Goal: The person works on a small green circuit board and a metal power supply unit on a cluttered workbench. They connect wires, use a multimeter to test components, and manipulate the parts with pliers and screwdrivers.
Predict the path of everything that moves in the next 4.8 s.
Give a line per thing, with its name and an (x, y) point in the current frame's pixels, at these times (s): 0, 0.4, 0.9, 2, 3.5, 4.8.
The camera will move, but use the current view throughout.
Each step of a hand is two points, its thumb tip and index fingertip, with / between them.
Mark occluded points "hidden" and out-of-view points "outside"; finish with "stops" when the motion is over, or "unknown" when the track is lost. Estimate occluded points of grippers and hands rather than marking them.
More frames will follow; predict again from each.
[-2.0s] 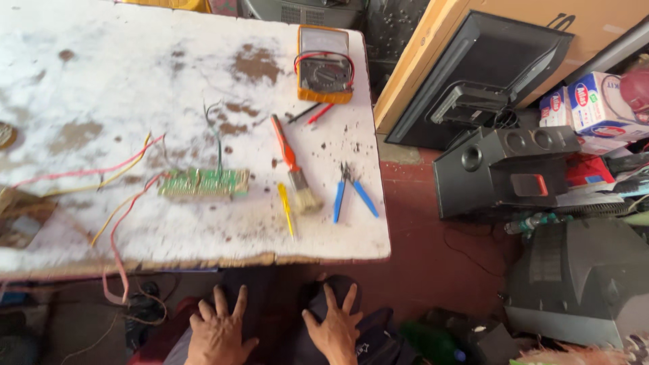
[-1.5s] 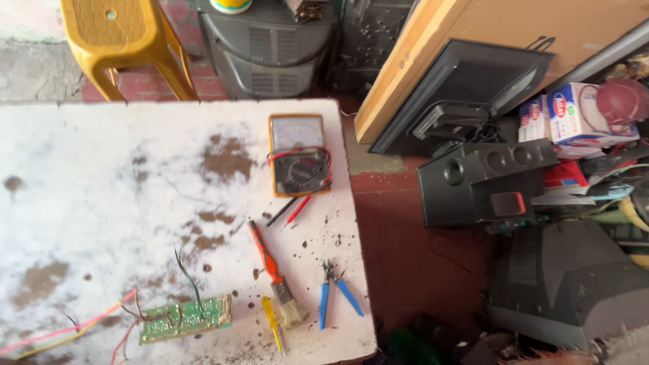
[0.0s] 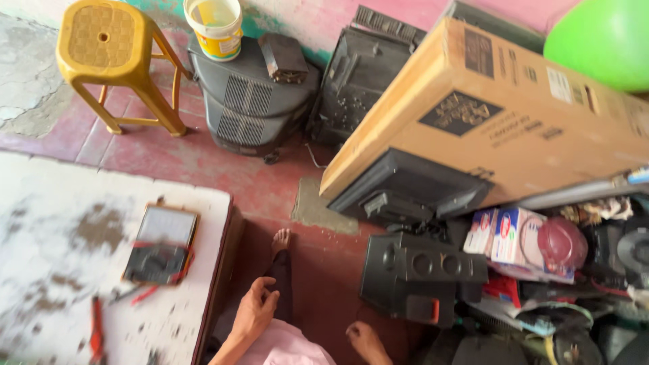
open metal chassis with wires: hidden hidden hidden (285, 44) (275, 55) (254, 83)
black metal cover: (283, 56) (283, 56) (283, 56) (245, 119) (300, 63) (276, 54)
coiled beige cable: hidden hidden hidden hidden (295, 78) (259, 102)
left hand: (276, 293)/(272, 282) (285, 187)/(282, 184) (281, 82)/(273, 87) (235, 105)/(235, 105) (271, 52)/(259, 50) (245, 89)/(241, 86)
right hand: (346, 330)/(345, 331) (337, 185)/(339, 189) (305, 68)/(305, 71) (298, 52)/(298, 54) (312, 41)/(302, 50) (287, 26)/(281, 34)

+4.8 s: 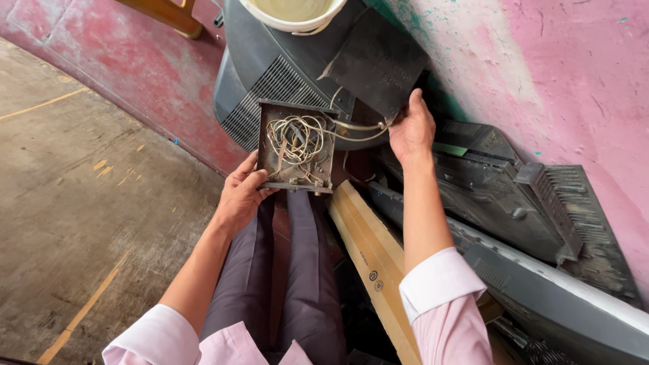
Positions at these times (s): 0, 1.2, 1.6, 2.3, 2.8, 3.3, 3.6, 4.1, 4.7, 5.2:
open metal chassis with wires: (295, 146) (298, 162) (291, 172) (278, 180) (207, 225) (49, 364) outside outside outside outside
black metal cover: (376, 63) (370, 75) stops
coiled beige cable: (297, 138) (351, 125) (406, 62) (357, 68) stops
left hand: (268, 166)/(271, 139) (276, 184)/(273, 156) (261, 196)/(260, 164) (232, 223)/(232, 186) (140, 335)/(136, 284) outside outside outside outside outside
right hand: (420, 77)/(403, 71) (366, 150)/(366, 142) (407, 72)/(409, 67) (350, 142)/(356, 134) (251, 287)/(233, 263) outside outside outside outside outside

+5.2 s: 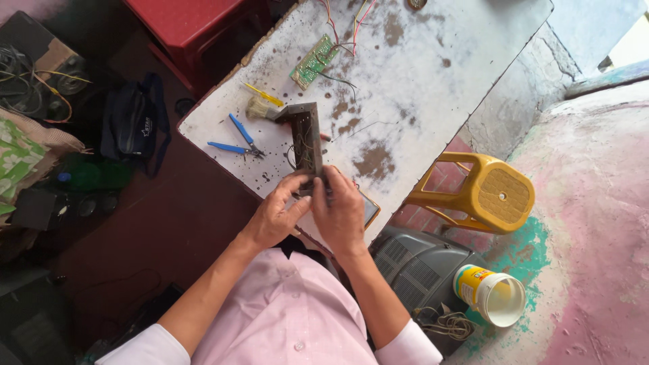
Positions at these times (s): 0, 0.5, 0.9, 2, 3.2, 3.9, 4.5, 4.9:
open metal chassis with wires: (305, 145) (305, 146) (295, 158) stops
wooden tool drawer: hidden hidden hidden (349, 21) (326, 12) (318, 4) (319, 5) (347, 8)
left hand: (309, 200)/(313, 176) (297, 195)/(301, 172) (201, 78)/(202, 90) (342, 37)/(339, 36) (313, 10)/(319, 3) (303, 2)/outside (306, 10)/outside (346, 32)/(350, 23)
right hand: (318, 182)/(321, 168) (311, 174)/(321, 165) (350, 139)/(358, 138) (232, 11)/(233, 8) (230, 10)/(232, 6) (230, 10)/(231, 6) (224, 6)/(228, 2) (226, 11)/(230, 7)

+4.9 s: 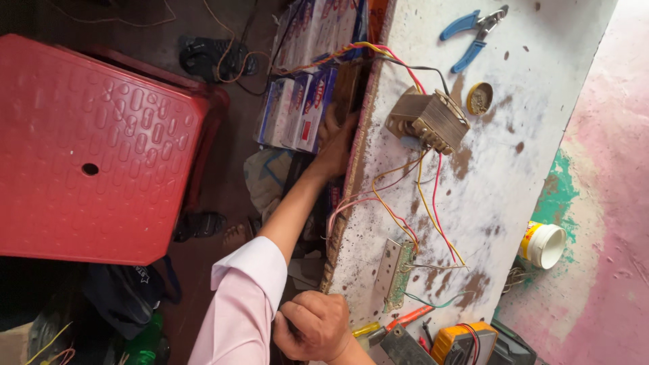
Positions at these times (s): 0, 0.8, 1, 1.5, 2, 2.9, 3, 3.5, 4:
open metal chassis with wires: (404, 348) (404, 348) (404, 348) (404, 348) (404, 348) outside outside outside outside
green-handled screwdriver: hidden hidden (299, 182) outside outside outside outside outside outside
left hand: (367, 140)/(360, 114) (347, 166)/(347, 161) (261, 196)/(263, 197) outside outside outside outside outside outside
right hand: (278, 312)/(284, 311) (280, 309)/(290, 312) (280, 312)/(294, 318) outside outside outside/(554, 349) outside/(553, 353) outside outside

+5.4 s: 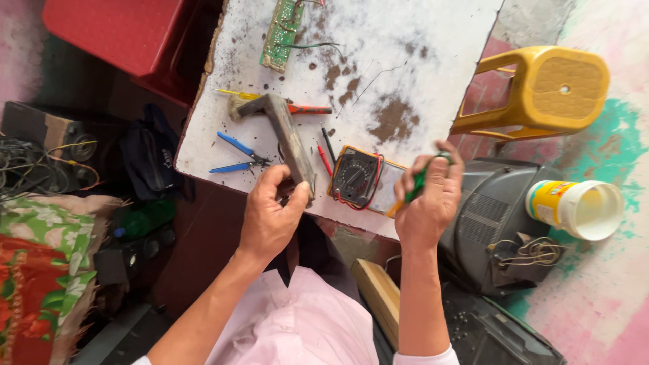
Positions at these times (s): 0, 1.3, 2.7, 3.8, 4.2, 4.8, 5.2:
open metal chassis with wires: (288, 145) (324, 118) stops
green-handled screwdriver: (414, 190) (277, 133) (396, 20) (385, 16) stops
left hand: (306, 186)/(299, 182) (133, 103)/(141, 102) outside outside outside outside outside
right hand: (424, 160)/(427, 142) (268, 115)/(283, 97) (384, 15)/(399, 31) outside outside outside outside

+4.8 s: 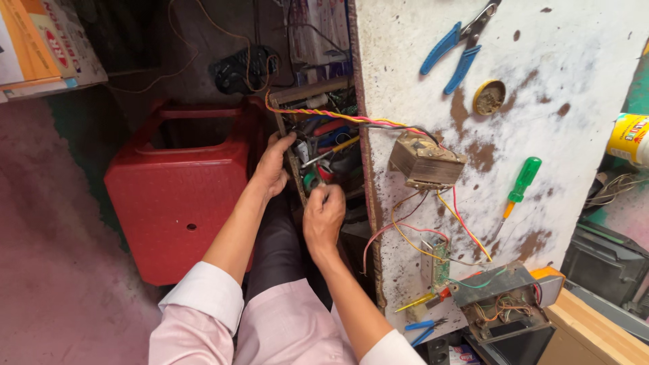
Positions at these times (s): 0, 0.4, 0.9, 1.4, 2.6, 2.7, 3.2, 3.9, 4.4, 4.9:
open metal chassis with wires: (502, 302) (502, 302) (502, 302) (502, 302) (490, 317) (495, 327) (500, 354) (501, 350) (502, 356) (501, 357)
dark long-nose pliers: (318, 186) (340, 187) (326, 252) outside outside outside outside outside outside outside
left hand: (292, 134)/(293, 127) (310, 125)/(308, 119) (344, 114)/(354, 112) (276, 181)/(275, 184) (518, 314)/(525, 311) (518, 326)/(528, 324) (509, 357)/(524, 351) (502, 359)/(520, 349) outside/(516, 357) (505, 364)/(514, 356)
right hand: (320, 183)/(319, 191) (339, 178)/(335, 195) (343, 277)/(334, 291) outside outside outside outside outside outside outside

